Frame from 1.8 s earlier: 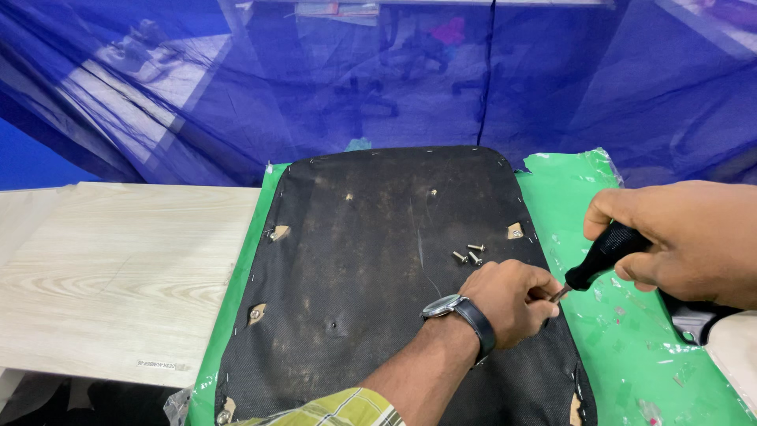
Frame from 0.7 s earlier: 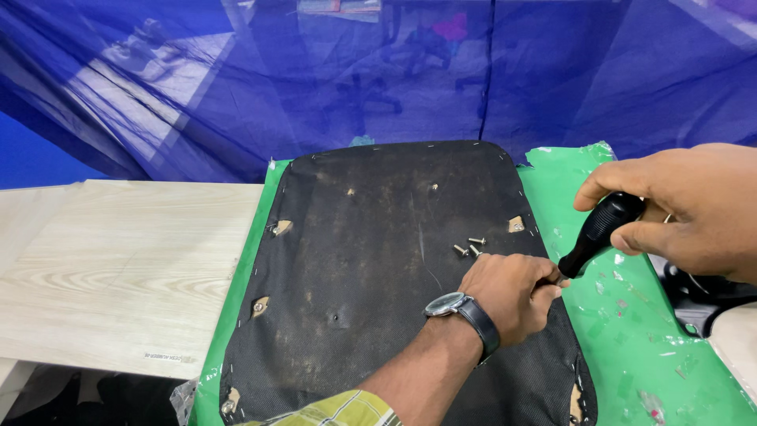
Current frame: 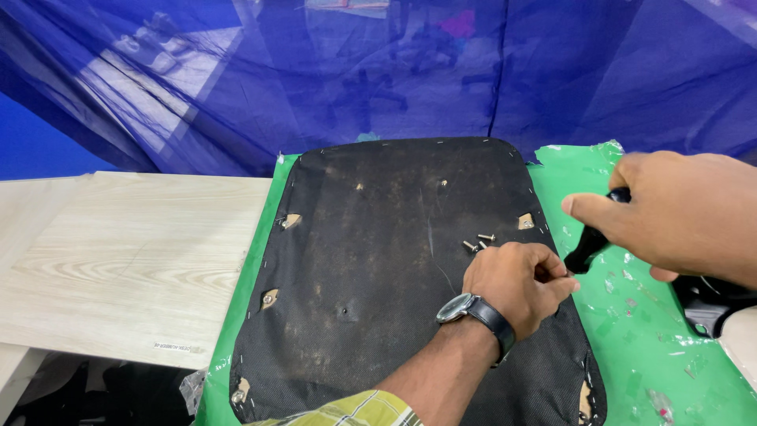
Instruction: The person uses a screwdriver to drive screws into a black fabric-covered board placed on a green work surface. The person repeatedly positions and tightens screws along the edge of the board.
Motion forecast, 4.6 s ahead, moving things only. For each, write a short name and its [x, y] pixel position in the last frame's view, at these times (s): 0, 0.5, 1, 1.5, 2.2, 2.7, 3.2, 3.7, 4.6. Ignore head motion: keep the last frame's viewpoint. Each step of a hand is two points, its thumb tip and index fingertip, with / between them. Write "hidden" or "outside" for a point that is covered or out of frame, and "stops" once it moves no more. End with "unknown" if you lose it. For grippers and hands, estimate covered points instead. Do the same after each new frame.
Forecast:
black-handled screwdriver: [590, 244] [579, 230] [566, 229] [593, 245] [593, 242] [581, 239] [583, 233] [602, 243] [599, 242]
left hand: [573, 284]/[560, 286] [570, 290]/[552, 274] [564, 277]/[553, 276] [580, 292]/[564, 290] [572, 293]/[567, 289] [584, 297]/[557, 294] [562, 284]/[568, 286] [586, 294]/[567, 290] [579, 288]/[568, 288]
right hand: [576, 204]/[636, 227] [596, 224]/[607, 181] [554, 199]/[605, 236] [609, 249]/[593, 225] [587, 212]/[639, 235] [573, 212]/[642, 246] [599, 232]/[591, 209] [605, 233]/[625, 212] [619, 232]/[606, 195]

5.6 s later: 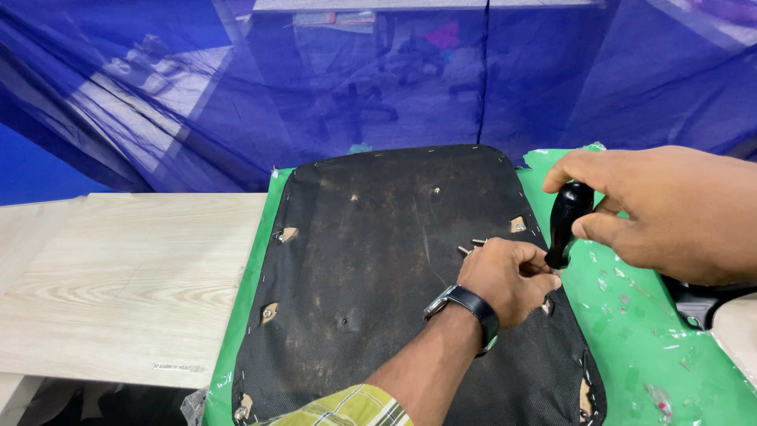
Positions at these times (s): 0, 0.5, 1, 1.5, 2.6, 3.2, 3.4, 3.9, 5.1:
black-handled screwdriver: [563, 231] [566, 238] [586, 235] [577, 233] [579, 226] [588, 225] [590, 229] [590, 233] [580, 233]
left hand: [555, 281]/[553, 274] [568, 285]/[544, 281] [560, 284]/[563, 280] [572, 283]/[552, 282] [570, 278]/[556, 272] [593, 280]/[556, 272] [582, 273]/[558, 275] [582, 286]/[557, 276] [573, 279]/[558, 271]
right hand: [573, 227]/[562, 194] [568, 217]/[619, 224] [608, 220]/[593, 195] [567, 196]/[642, 233] [572, 199]/[591, 187] [572, 190]/[623, 209] [575, 196]/[607, 203] [587, 200]/[638, 208] [571, 209]/[556, 175]

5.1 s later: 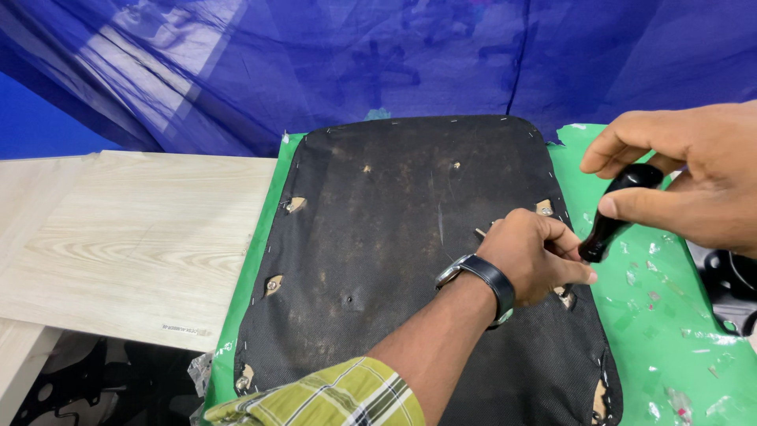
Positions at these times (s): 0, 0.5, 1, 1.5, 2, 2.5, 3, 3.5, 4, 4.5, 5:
black-handled screwdriver: [607, 227] [624, 229] [641, 228] [628, 220] [616, 217] [619, 215] [630, 225] [627, 223] [623, 221] [619, 217] [630, 223]
small metal screw: [563, 295] [576, 297] [576, 306] [583, 307] [568, 305] [575, 308] [575, 306] [575, 307] [577, 305] [575, 303] [577, 309]
left hand: [592, 277]/[576, 267] [573, 280]/[559, 229] [635, 273]/[612, 247] [646, 269]/[613, 236] [632, 265]/[619, 253] [630, 264]/[606, 239] [644, 269]/[611, 241] [659, 274]/[609, 235] [653, 277]/[624, 237] [640, 260]/[628, 242] [634, 270]/[599, 248]
right hand: [599, 200]/[586, 160] [622, 179]/[690, 199] [635, 166]/[734, 224] [629, 185]/[630, 172] [634, 209]/[611, 173] [594, 214]/[600, 159] [622, 218]/[637, 166] [615, 190]/[691, 205] [638, 204]/[629, 168] [635, 205]/[618, 164] [634, 220]/[611, 163]

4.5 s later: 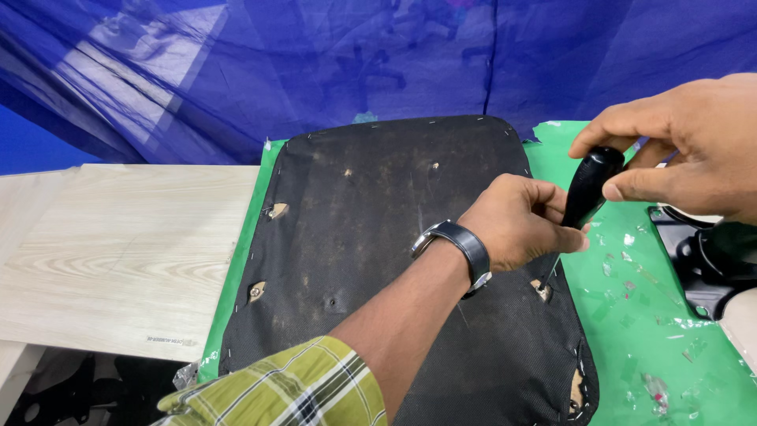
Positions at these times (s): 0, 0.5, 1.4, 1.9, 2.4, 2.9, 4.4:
left hand: [598, 243]/[588, 227] [593, 253]/[563, 234] [605, 251]/[552, 235] [598, 256]/[566, 229] [575, 247]/[572, 208] [590, 264]/[552, 234] [588, 252]/[574, 217]
right hand: [594, 191]/[578, 153] [590, 205]/[569, 152] [573, 184]/[618, 171] [568, 180]/[576, 150] [587, 178]/[564, 143] [564, 183]/[604, 177] [565, 199]/[558, 144]

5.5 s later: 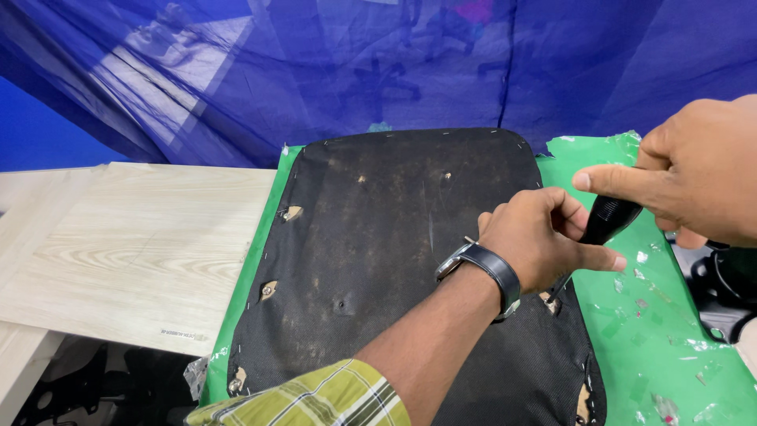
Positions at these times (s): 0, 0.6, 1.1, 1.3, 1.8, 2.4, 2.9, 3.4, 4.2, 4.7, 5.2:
left hand: [629, 270]/[586, 241] [622, 266]/[578, 234] [620, 274]/[583, 230] [621, 270]/[577, 242] [620, 273]/[579, 218] [623, 267]/[601, 216] [622, 267]/[581, 239] [626, 272]/[586, 218] [633, 269]/[579, 216] [608, 268]/[598, 235] [603, 261]/[581, 228]
right hand: [596, 185]/[666, 207] [601, 189]/[637, 195] [601, 185]/[607, 164] [594, 188]/[657, 200] [606, 190]/[596, 154] [620, 194]/[595, 162] [588, 170]/[649, 188] [617, 181]/[635, 167] [594, 186]/[653, 192] [623, 206]/[618, 165] [578, 209]/[607, 162]

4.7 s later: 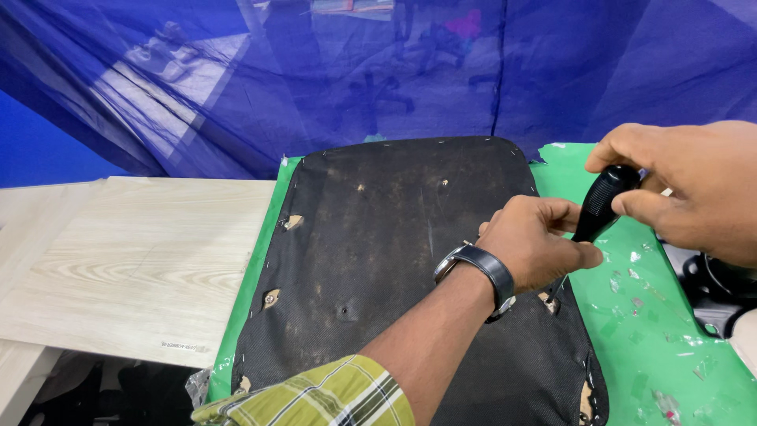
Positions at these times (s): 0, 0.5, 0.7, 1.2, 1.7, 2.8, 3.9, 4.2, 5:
black-handled screwdriver: [594, 217] [583, 216] [576, 211] [592, 213] [597, 223] [592, 227] [581, 216] [585, 222] [595, 214]
left hand: [601, 264]/[590, 234] [596, 258]/[574, 227] [594, 254]/[591, 233] [593, 256]/[586, 229] [620, 267]/[578, 237] [610, 268]/[575, 240] [610, 262]/[573, 230] [607, 260]/[570, 235] [596, 259]/[584, 224]
right hand: [613, 205]/[607, 166] [570, 209]/[597, 163] [593, 198]/[583, 164] [578, 215]/[584, 164] [584, 189]/[644, 203] [590, 203]/[625, 191] [583, 197]/[581, 169] [582, 202]/[603, 180] [621, 199]/[595, 164]

